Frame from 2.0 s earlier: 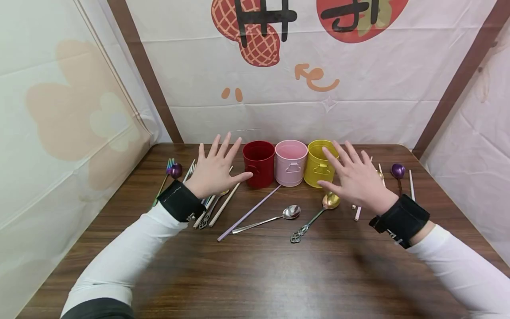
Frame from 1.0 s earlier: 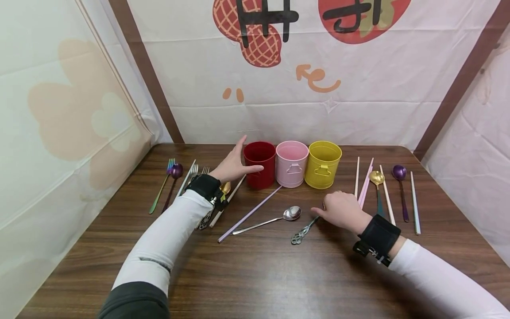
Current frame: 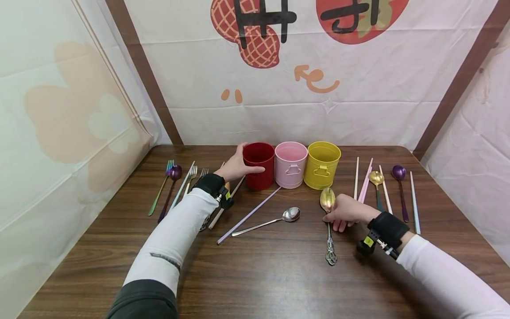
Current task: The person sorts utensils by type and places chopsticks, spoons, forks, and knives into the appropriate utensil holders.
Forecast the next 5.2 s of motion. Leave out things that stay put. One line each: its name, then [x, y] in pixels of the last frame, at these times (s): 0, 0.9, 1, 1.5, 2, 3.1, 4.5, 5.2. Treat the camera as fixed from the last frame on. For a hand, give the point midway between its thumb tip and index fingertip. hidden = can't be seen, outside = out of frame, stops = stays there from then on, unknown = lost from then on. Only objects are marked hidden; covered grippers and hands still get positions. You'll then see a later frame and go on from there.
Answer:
iridescent spoon with ornate handle: [329, 227] [343, 208] [348, 200] [335, 141] [304, 116] [268, 142] [259, 149] [259, 149]
right hand: [317, 222] [330, 199] [334, 189] [322, 137] [290, 115] [257, 148] [284, 141] [351, 154]

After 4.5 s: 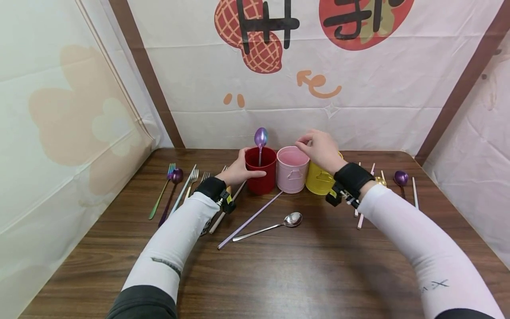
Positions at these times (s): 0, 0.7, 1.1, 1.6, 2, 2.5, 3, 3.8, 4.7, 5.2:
gold spoon with green handle: [381, 183] [381, 183] [381, 183] [381, 183] [379, 196] [383, 196] [387, 162] [328, 117] [271, 146] [266, 151]
right hand: [286, 145] [353, 159] [370, 185] [368, 199] [367, 200] [369, 197] [375, 161] [315, 118] [259, 145] [255, 154]

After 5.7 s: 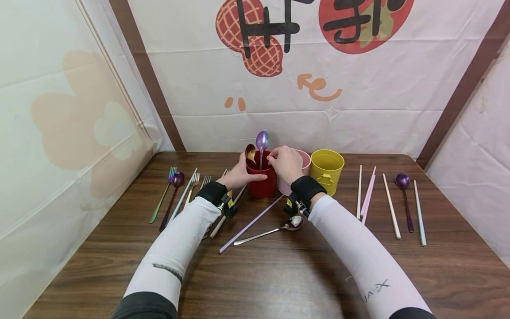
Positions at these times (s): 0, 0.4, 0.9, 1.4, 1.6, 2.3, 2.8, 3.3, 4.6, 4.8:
white chopstick: [359, 192] [359, 192] [359, 192] [359, 192] [359, 192] [359, 192] [359, 192] [355, 192] [358, 105] [351, 105]
left hand: [248, 162] [248, 162] [248, 162] [248, 151] [253, 141] [284, 158] stops
right hand: [257, 157] [263, 151] [285, 143] [323, 149] [336, 153] [348, 177] [348, 189] [345, 191] [344, 113] [332, 118]

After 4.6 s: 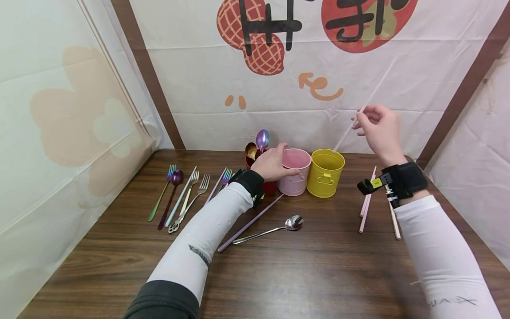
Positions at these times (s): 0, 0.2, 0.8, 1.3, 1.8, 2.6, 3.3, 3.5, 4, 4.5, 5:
white chopstick: [363, 108] [356, 108] [316, 140] [310, 145] [300, 147] stops
pink chopstick: [366, 201] [366, 201] [366, 201] [366, 201] [366, 201] [366, 201] [366, 201] [366, 201] [367, 190] [367, 191] [374, 178]
right hand: [346, 113] [334, 118] [302, 145] [298, 154] [300, 152] [345, 155] [358, 193] [357, 194] [355, 194] [354, 196] [360, 184]

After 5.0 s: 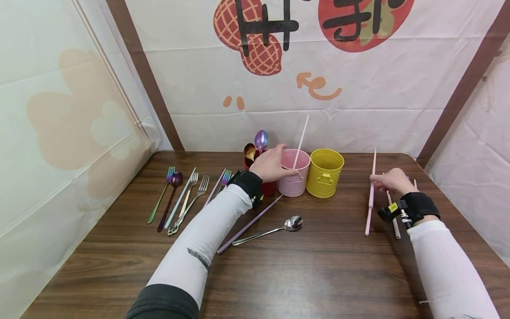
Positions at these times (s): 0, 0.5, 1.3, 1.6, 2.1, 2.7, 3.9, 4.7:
pink chopstick: [373, 178] [380, 137] [363, 106] [351, 106] [322, 132] [309, 146] [293, 146] [293, 146]
right hand: [360, 183] [363, 145] [335, 118] [325, 119] [309, 135] [298, 152] [305, 147] [349, 144]

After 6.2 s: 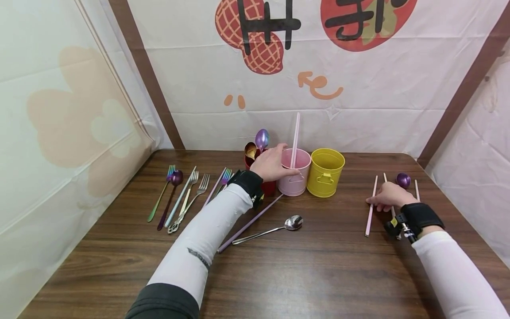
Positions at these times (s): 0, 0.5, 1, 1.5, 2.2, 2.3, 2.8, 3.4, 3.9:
pink chopstick: [371, 206] [372, 206] [374, 200] [376, 175] [362, 116] [358, 113] [337, 114] [318, 138] [310, 145]
right hand: [360, 205] [358, 205] [361, 199] [364, 173] [347, 121] [343, 118] [320, 121] [303, 142] [298, 153]

